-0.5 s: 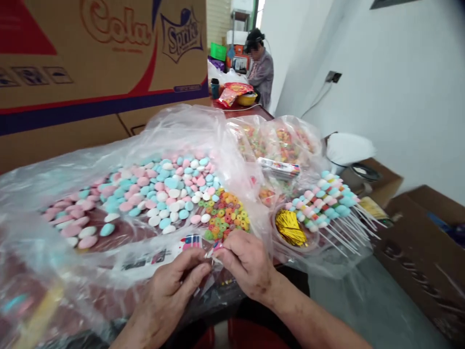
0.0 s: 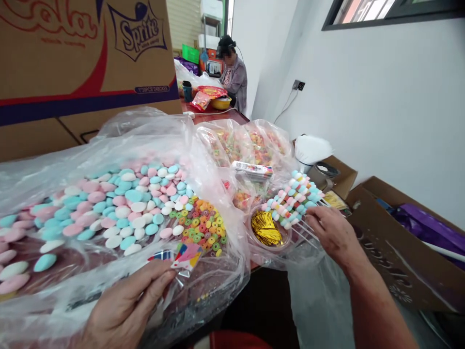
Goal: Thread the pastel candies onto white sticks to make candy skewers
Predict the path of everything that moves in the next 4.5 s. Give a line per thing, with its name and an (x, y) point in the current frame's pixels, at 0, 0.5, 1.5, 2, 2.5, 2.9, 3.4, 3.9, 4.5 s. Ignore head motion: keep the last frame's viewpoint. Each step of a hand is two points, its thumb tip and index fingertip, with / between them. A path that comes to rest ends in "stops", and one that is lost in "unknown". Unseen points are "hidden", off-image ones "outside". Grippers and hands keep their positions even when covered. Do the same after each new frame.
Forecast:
clear printed candy wrapper: (178, 266) (177, 268) (172, 275) (168, 281) (151, 332) (152, 330) (171, 313) hidden hidden
pastel candy skewer with orange ring: hidden (303, 192) (231, 227) (215, 253) (200, 274) (191, 275) (194, 274) (200, 282) (204, 256)
left hand: (170, 276)/(175, 271) (170, 266)/(176, 274) (163, 273)/(158, 294) (168, 275)/(167, 292) (188, 307)/(188, 303) (196, 305)/(196, 284) (204, 319)/(204, 259) (215, 314)/(211, 266) (205, 270)/(211, 249)
right hand: (304, 216)/(301, 218) (321, 221)/(316, 207) (267, 226)/(253, 220) (255, 242)/(244, 239) (237, 251)/(230, 255) (224, 250)/(225, 256) (220, 249)/(223, 251) (212, 269)/(221, 271) (214, 254)/(216, 265)

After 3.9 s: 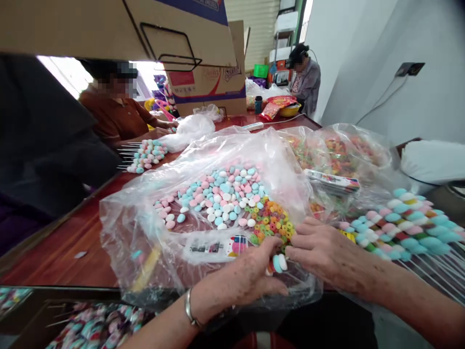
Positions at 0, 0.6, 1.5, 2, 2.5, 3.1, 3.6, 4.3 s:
clear printed candy wrapper: hidden hidden (235, 202) (232, 199) (239, 199) (243, 210) (245, 219) (243, 217)
pastel candy skewer with orange ring: (277, 264) (280, 244) (266, 224) (253, 234) (257, 224) (252, 224) (250, 225) (250, 229)
left hand: (290, 297)/(286, 255) (281, 256)/(286, 241) (232, 209)/(231, 211) (246, 193)/(246, 195) (242, 205)/(250, 205) (252, 193)/(252, 197) (243, 189)/(243, 196) (260, 207)/(253, 221)
right hand: (289, 257)/(296, 263) (292, 245)/(292, 256) (295, 247)/(284, 241) (268, 260)/(263, 276) unknown

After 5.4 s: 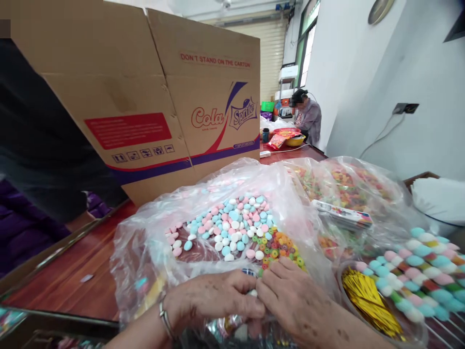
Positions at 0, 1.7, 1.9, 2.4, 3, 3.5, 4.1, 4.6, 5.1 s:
clear printed candy wrapper: (227, 325) (265, 296) (261, 293) (264, 308) (279, 315) (281, 322) (287, 327) (272, 323) (258, 335)
pastel candy skewer with orange ring: (231, 322) (272, 288) (264, 281) (268, 301) (282, 309) (284, 314) (288, 321) (275, 318) (262, 335)
gold twist tie: hidden hidden hidden hidden hidden hidden (300, 285) (287, 281) (284, 261)
left hand: (267, 315)/(271, 325) (276, 294)/(269, 293) (272, 284)/(263, 294) (281, 288)/(274, 296) (295, 293)/(289, 303) (295, 299)/(289, 310) (301, 293)/(296, 297) (299, 292)/(294, 297) (297, 343)/outside
right hand: (263, 296)/(264, 303) (327, 275)/(318, 276) (375, 282)/(378, 293) (387, 290)/(384, 299) (385, 274)/(387, 287) (392, 280)/(391, 290) (305, 291)/(308, 310) (300, 307)/(291, 300) (297, 333)/(293, 330)

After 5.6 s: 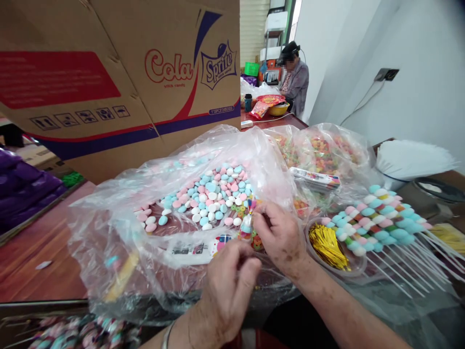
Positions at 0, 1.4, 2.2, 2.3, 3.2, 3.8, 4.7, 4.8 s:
clear printed candy wrapper: (200, 247) (200, 247) (200, 247) (214, 244) (236, 271) (251, 264) (255, 255) (254, 254)
right hand: (259, 216)/(254, 223) (239, 264)/(237, 276) (235, 258)/(236, 248) (236, 254)/(236, 245) (259, 241)/(271, 259) (262, 247)/(270, 263) (272, 247)/(274, 258) (294, 243)/(290, 244)

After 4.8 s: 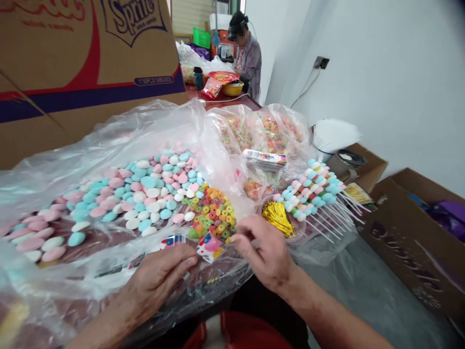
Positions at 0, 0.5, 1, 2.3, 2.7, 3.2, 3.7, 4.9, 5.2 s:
clear printed candy wrapper: (201, 256) (201, 253) (200, 254) (186, 273) (182, 294) (175, 325) (189, 328) (159, 325) (161, 283)
pastel candy skewer with green ring: hidden hidden (308, 198) (231, 250) (221, 259) (216, 273) (218, 288) (193, 282) (182, 264)
left hand: (193, 261)/(197, 264) (197, 260)/(200, 258) (195, 255)/(202, 257) (191, 263)/(187, 279) (205, 280)/(209, 277) (224, 298)/(224, 271) (238, 326)/(228, 263) (202, 326)/(203, 285) (192, 292)/(195, 263)
right hand: (241, 234)/(239, 234) (315, 225)/(317, 231) (337, 220)/(331, 214) (276, 236)/(268, 240) (263, 235)/(255, 238) (250, 242)/(254, 251) (246, 252)/(249, 260) (235, 252)/(236, 258) (214, 238)/(224, 253)

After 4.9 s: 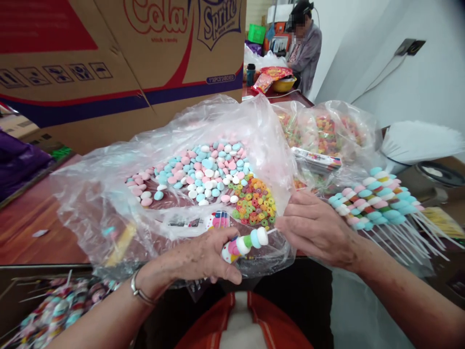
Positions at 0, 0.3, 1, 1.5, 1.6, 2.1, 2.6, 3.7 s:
clear printed candy wrapper: (214, 267) (218, 238) (216, 223) (203, 176) (197, 170) (198, 173) (213, 186) (207, 185)
pastel candy skewer with green ring: (241, 245) (234, 229) (231, 213) (225, 191) (222, 190) (212, 189) (220, 192) (212, 192)
left hand: (246, 280)/(245, 253) (238, 253)/(241, 233) (237, 242)/(242, 211) (213, 201)/(217, 191) (184, 180)/(176, 174) (206, 154)/(207, 159) (207, 168)/(212, 170) (225, 178)/(219, 186)
right hand: (284, 231)/(281, 237) (264, 215)/(271, 230) (259, 204)/(263, 217) (249, 210)/(251, 224) (247, 212)/(250, 226) (234, 219)/(234, 228) (234, 204)/(234, 217) (236, 205)/(236, 186)

